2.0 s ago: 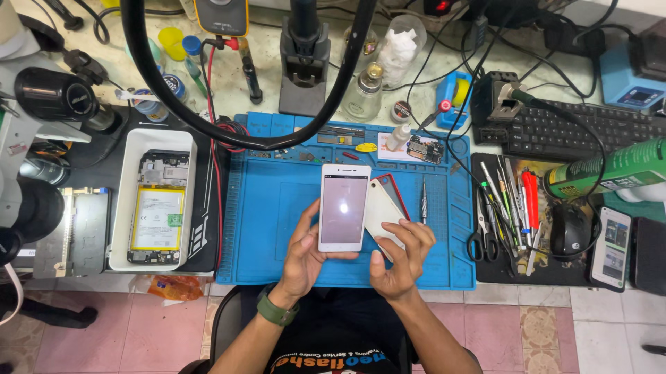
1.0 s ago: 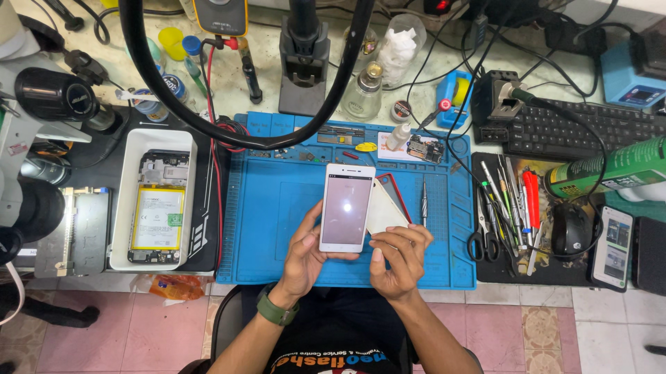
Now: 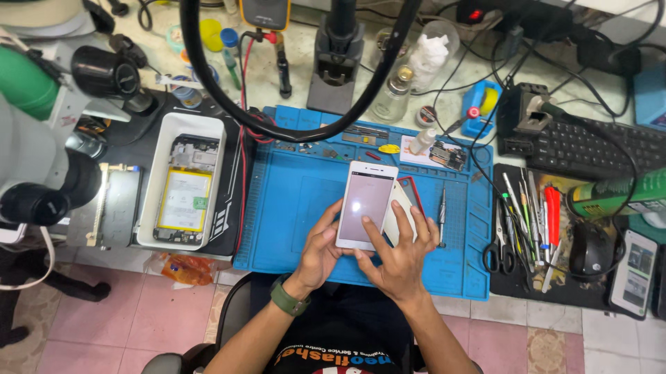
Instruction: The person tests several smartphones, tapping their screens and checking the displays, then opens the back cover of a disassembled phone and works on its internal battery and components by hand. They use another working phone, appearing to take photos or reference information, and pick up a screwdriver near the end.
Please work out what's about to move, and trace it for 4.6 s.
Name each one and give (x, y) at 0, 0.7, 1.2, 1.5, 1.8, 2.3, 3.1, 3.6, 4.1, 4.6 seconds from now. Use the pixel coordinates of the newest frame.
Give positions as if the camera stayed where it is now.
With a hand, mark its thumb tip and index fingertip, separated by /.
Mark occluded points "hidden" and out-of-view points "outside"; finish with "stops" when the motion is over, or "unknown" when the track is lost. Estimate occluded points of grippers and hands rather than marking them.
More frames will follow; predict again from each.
white smartphone with pale pink screen: (366, 206) (366, 210) (360, 207) (355, 204) (357, 205) (390, 212) (371, 209) (369, 207) (375, 206) (375, 196)
white phone back cover: (402, 213) (402, 213) (402, 213) (396, 216) (402, 209) (423, 212) (421, 224) (413, 218) (440, 212) (434, 220)
red phone case: (412, 194) (412, 194) (412, 194) (412, 194) (412, 194) (412, 194) (412, 194) (412, 194) (443, 180) (438, 183)
slim metal hand tool: (442, 211) (442, 211) (442, 211) (442, 211) (442, 211) (463, 216) (462, 212) hidden hidden hidden
left hand: (337, 227)/(352, 195) (334, 230)/(351, 199) (327, 227)/(344, 195) (324, 222)/(340, 192) (333, 220)/(348, 195) (367, 217)/(382, 203) (346, 219)/(364, 200) (344, 219)/(362, 199) (349, 218)/(366, 198) (344, 200)/(367, 187)
right hand: (361, 248)/(370, 222) (369, 258)/(377, 239) (449, 229)/(444, 236) (388, 233)/(423, 204) (391, 228)/(425, 203) (407, 226)/(444, 205) (464, 225)/(467, 217) (401, 239)/(431, 213) (422, 225)/(456, 206) (431, 211)/(461, 198)

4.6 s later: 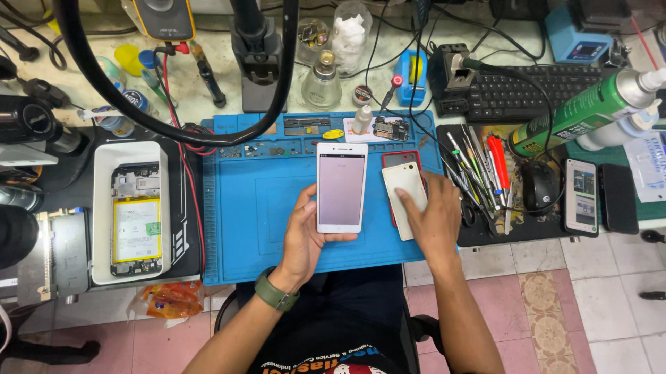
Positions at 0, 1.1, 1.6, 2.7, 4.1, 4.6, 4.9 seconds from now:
white smartphone with pale pink screen: (340, 188) (341, 196) (342, 197) (348, 197) (352, 184) (355, 177) (359, 175)
left hand: (310, 199)/(332, 182) (316, 215)/(332, 189) (315, 220)/(330, 193) (328, 218)/(336, 192) (207, 249)/(209, 244) outside outside
right hand: (400, 191)/(425, 172) (435, 152)/(439, 161) (465, 177)/(446, 190) (473, 176)/(452, 193) (370, 199)/(360, 179) (372, 192)/(364, 171) (376, 188)/(367, 169)

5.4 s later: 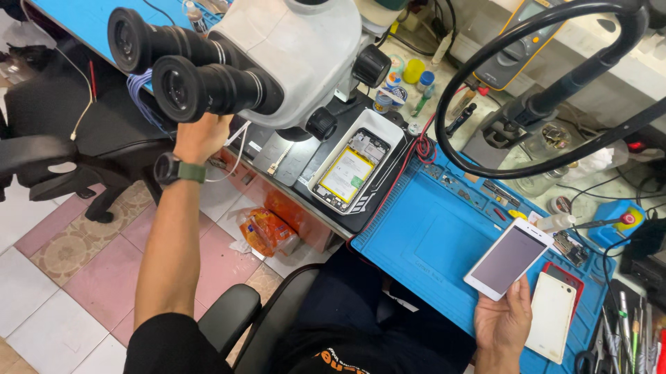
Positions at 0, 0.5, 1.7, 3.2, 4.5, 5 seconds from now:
white smartphone with pale pink screen: (508, 260) (512, 261) (490, 276) (503, 272) stops
white iPhone with photo wallpaper: hidden (225, 128) hidden (404, 242) (439, 251) (441, 250)
white charging cable: (235, 164) (234, 166) (225, 183) (250, 168) stops
left hand: (242, 108)/(234, 81) (229, 141)/(220, 100) (206, 134)/(192, 119) (373, 234)/(414, 228) (397, 265)/(428, 233) (387, 257)/(426, 227)
right hand: (517, 280)/(517, 258) (520, 282)/(521, 261) (509, 299)/(509, 284) (428, 281)/(463, 246) (435, 291)/(454, 238) (441, 283)/(453, 229)

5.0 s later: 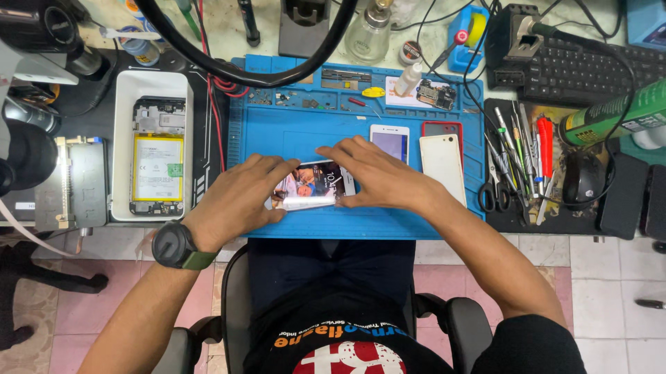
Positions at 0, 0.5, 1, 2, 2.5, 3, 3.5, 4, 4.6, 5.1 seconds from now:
white smartphone with pale pink screen: (389, 159) (387, 167) (428, 135) (428, 89) (425, 105) (427, 106) (431, 109) stops
left hand: (279, 215)/(295, 162) (301, 203)/(302, 155) (390, 144)/(420, 128) (399, 90)/(441, 77) (387, 88)/(447, 86) (383, 86)/(449, 90) (387, 89)/(450, 86) (389, 85)/(462, 85) (388, 91)/(459, 86) (388, 92)/(457, 92)
right hand: (341, 205)/(321, 148) (366, 194)/(415, 161) (391, 190)/(473, 165) (492, 188)/(533, 174) (454, 143)/(487, 76) (463, 162)/(461, 123) (419, 182)/(424, 145) (475, 184)/(484, 152) (434, 164)/(494, 104) (396, 178)/(415, 129)

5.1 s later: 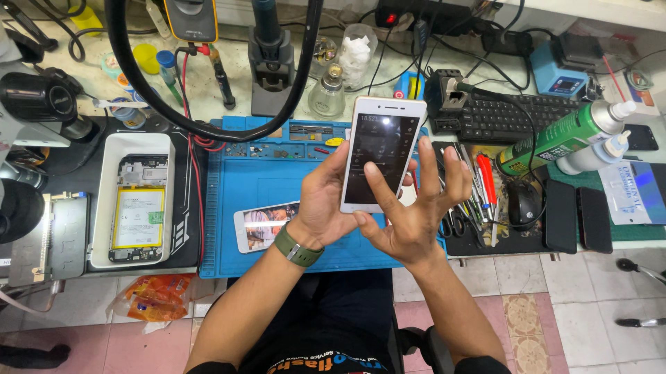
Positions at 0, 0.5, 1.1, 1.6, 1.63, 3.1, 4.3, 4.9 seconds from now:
left hand: (342, 141)/(397, 138) (340, 143)/(392, 136) (348, 147)/(399, 143) (349, 149)/(394, 144) (348, 150)/(395, 145) (345, 150)/(403, 152) (345, 149)/(403, 148) (343, 145)/(401, 147)
right hand: (356, 211)/(367, 169) (369, 204)/(385, 166) (366, 202)/(388, 157) (386, 198)/(413, 151) (389, 201)/(410, 157) (358, 220)/(358, 195) (427, 219)/(434, 185) (484, 214)/(493, 186)

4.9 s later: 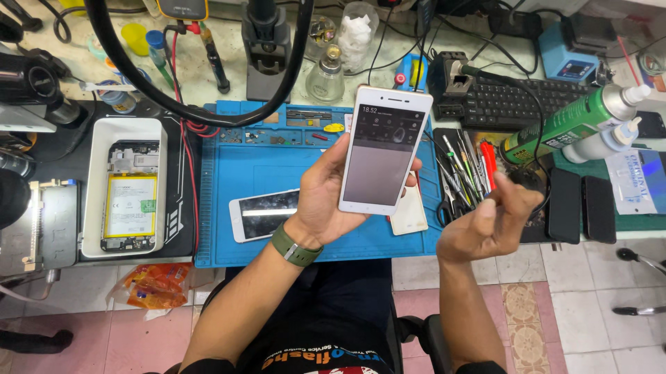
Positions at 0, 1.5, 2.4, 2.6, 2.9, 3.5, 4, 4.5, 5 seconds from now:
white smartphone with pale pink screen: (383, 151) (405, 195) (417, 193) (417, 193) (413, 194) (441, 186) (431, 178) (408, 179) (403, 182)
red phone case: hidden (413, 142) (413, 142) (413, 142) (413, 142) (408, 164) (407, 159) (381, 157) (374, 154)
white iPhone with photo wallpaper: (271, 214) (288, 212) (320, 205) stops
left hand: (342, 132)/(403, 133) (269, 219)/(262, 191) (310, 237)/(315, 178) (308, 236)/(312, 183) (309, 232)/(314, 191) (298, 240)/(301, 188) stops
right hand: (488, 204)/(498, 175) (387, 221)/(431, 194) (358, 233)/(379, 195) (352, 236)/(372, 196) (388, 220)/(424, 195) (425, 212)/(473, 184) (409, 202)/(455, 175) (390, 203)/(428, 178) (386, 205)/(425, 182)

